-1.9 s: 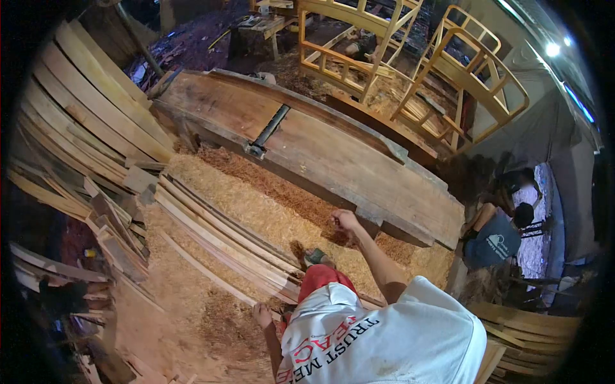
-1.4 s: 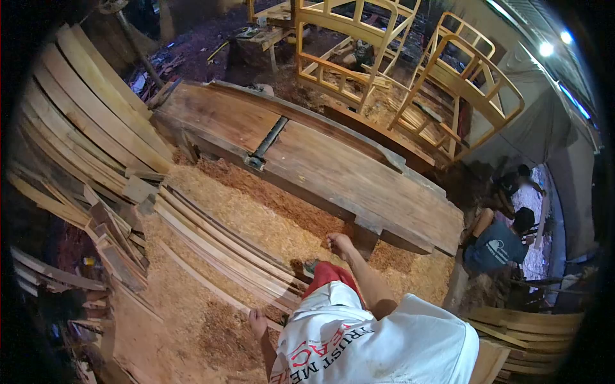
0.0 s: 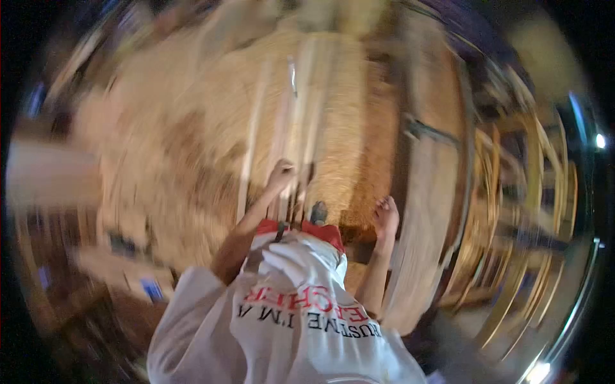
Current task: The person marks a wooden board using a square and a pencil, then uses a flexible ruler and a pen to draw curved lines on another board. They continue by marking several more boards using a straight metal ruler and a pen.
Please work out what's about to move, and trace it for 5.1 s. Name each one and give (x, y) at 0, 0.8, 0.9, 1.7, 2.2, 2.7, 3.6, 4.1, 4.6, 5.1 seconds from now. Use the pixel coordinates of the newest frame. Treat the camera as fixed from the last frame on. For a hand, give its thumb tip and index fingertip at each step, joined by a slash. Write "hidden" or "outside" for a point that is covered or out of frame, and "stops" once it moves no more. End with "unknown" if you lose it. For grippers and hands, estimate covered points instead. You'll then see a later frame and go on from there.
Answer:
metal ruler: hidden hidden hidden hidden hidden (64, 68) (64, 68) (64, 67) (66, 53) (70, 56)
pen with black tip: hidden (103, 172) (103, 172) (113, 163) hidden hidden hidden hidden (61, 51) (62, 58)
left hand: (291, 170)/(290, 166) (144, 220)/(146, 219) (137, 220)/(139, 218) (116, 182)/(115, 191) (101, 179)/(103, 185) (78, 111)/(80, 110) (60, 67)/(61, 67) (64, 64)/(65, 61) (63, 52)/(64, 51) (70, 49)/(72, 48)
right hand: (387, 197)/(384, 197) (232, 164)/(237, 163) (196, 154)/(201, 154) (134, 163)/(135, 162) (139, 137)/(142, 136) (90, 99)/(92, 98) (68, 55)/(69, 54) (72, 50)/(73, 48) (66, 55)/(67, 53) (65, 61)/(65, 61)

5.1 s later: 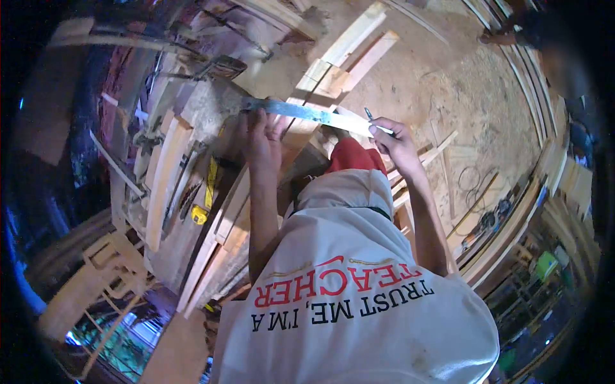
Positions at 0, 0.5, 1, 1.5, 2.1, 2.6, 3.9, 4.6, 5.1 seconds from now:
metal ruler: (317, 115) (355, 109) (402, 114) (360, 117) (367, 111) (367, 114) stops
pen with black tip: (375, 123) (403, 131) (412, 94) (392, 97) (372, 101) (372, 103) (355, 127) stops
left hand: (262, 108)/(257, 100) (304, 87)/(302, 76) (350, 146)/(351, 139) (330, 90)/(322, 78) (324, 86)/(321, 80) stops
right hand: (371, 128)/(366, 129) (400, 130)/(396, 131) (419, 90)/(406, 95) (346, 103)/(350, 119) (362, 99)/(368, 104) (362, 102)/(368, 109) (335, 103)/(341, 95) (330, 102)/(337, 101) (330, 106)/(335, 100)

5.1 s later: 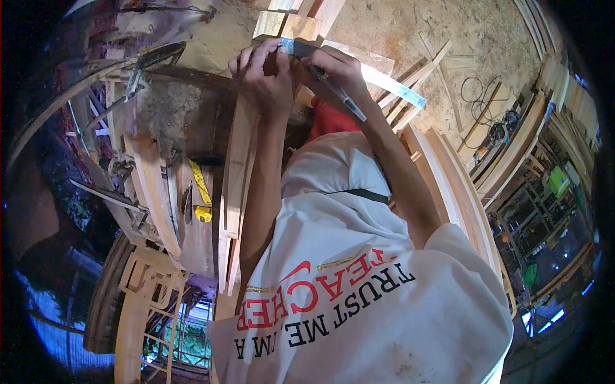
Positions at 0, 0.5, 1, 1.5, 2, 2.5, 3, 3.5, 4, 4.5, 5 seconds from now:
metal ruler: (361, 71) (361, 71) (361, 71) (355, 67) (365, 37) (364, 37) (401, 58) (375, 43) (379, 43) (375, 40) (375, 39)
pen with black tip: (340, 94) (340, 93) (341, 93) (390, 66) (379, 61) (376, 58) (353, 73) (354, 64) (366, 61) (363, 61) (359, 62)
left hand: (284, 47)/(278, 43) (283, 47)/(279, 41) (283, 47)/(279, 42) (282, 47)/(279, 42) (284, 31)/(280, 20) (290, 26)/(286, 17) (298, 14)/(289, 16) (296, 14)/(286, 15) stops
right hand: (302, 75)/(306, 66) (301, 73)/(310, 66) (301, 72)/(307, 65) (353, 33)/(346, 30) (348, 31)/(356, 29) (343, 29)/(353, 27) (350, 41)/(354, 37) (361, 43)/(364, 38) (340, 25)/(343, 21) (314, 41)/(331, 34) (319, 40)/(325, 33)

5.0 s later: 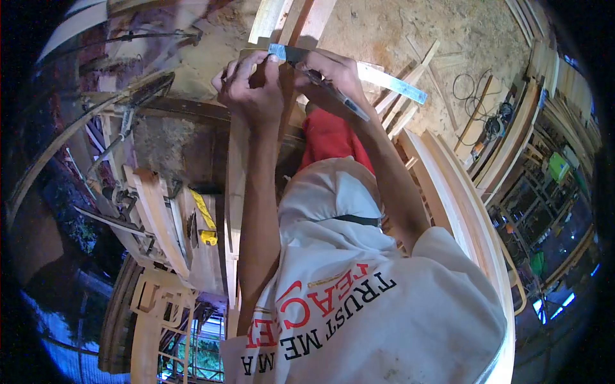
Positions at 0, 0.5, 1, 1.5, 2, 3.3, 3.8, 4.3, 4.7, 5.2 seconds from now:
metal ruler: (357, 70) (356, 71) (355, 71) (347, 68) (331, 122) (292, 71) stops
pen with black tip: (342, 98) (342, 96) (341, 95) (387, 68) (384, 138) (349, 6) (347, 7) stops
left hand: (273, 54)/(266, 54) (272, 55)/(265, 55) (272, 56)/(265, 55) (272, 56)/(266, 55) (275, 159)/(274, 154) (273, 151)/(261, 144) stops
right hand: (300, 78)/(306, 71) (298, 78)/(306, 72) (299, 75)/(305, 72) (348, 42)/(349, 39) (350, 105)/(350, 97) (303, 9)/(300, 11) (298, 1)/(303, 10) (304, 18)/(298, 15) (296, 2)/(303, 9) (304, 17)/(298, 13)

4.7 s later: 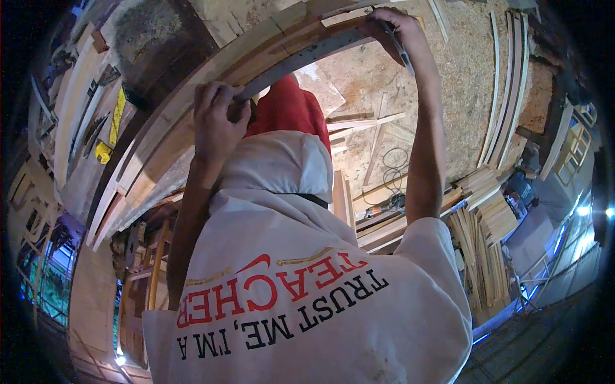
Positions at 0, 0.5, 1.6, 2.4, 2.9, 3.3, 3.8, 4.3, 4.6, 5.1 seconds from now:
metal ruler: (322, 48) (319, 49) (319, 50) (318, 50) (307, 54) (306, 56) (305, 57) (309, 53) (294, 60) (320, 58)
pen with black tip: (400, 47) (400, 49) (398, 49) (385, 36) (350, 33) (340, 24) (345, 15) (372, 8) (367, 3) (378, 48)
left hand: (244, 100)/(238, 89) (242, 100)/(237, 86) (243, 100)/(256, 76) (251, 96)/(258, 77) (249, 100)/(258, 76) (249, 101)/(259, 75) (252, 95)/(257, 78) (250, 94)/(256, 74) (245, 103)/(251, 79) (252, 98)/(258, 78)
right hand: (377, 14)/(375, 21) (368, 27)/(367, 20) (367, 28)/(368, 21) (352, 26)/(351, 20) (314, 43)/(311, 38) (311, 41)/(306, 35) (304, 46)/(299, 32) (349, 22)/outside (343, 1)/outside (365, 39)/(361, 29)

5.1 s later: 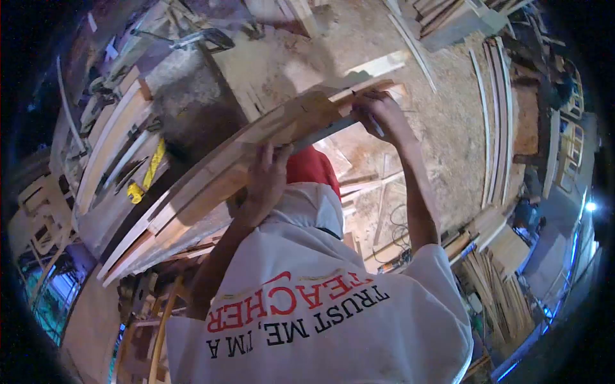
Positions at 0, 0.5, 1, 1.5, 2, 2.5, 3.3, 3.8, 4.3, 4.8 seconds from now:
metal ruler: (332, 129) (352, 139) (318, 131) stops
pen with black tip: (371, 117) (411, 136) (372, 113) (374, 113) (371, 111) (371, 111) (364, 88) (358, 82) (355, 85) (354, 85)
left hand: (283, 159)/(288, 145) (271, 174)/(264, 145) (285, 159)/(282, 142) stops
right hand: (361, 112)/(359, 104) (396, 128)/(397, 125) (355, 103)/(353, 98) (356, 103)/(350, 95) (350, 102)/(352, 98) (352, 101)/(350, 96) (344, 100)/(345, 99) (339, 95)/(340, 97) (337, 99)/(338, 96) (334, 101)/(336, 98)

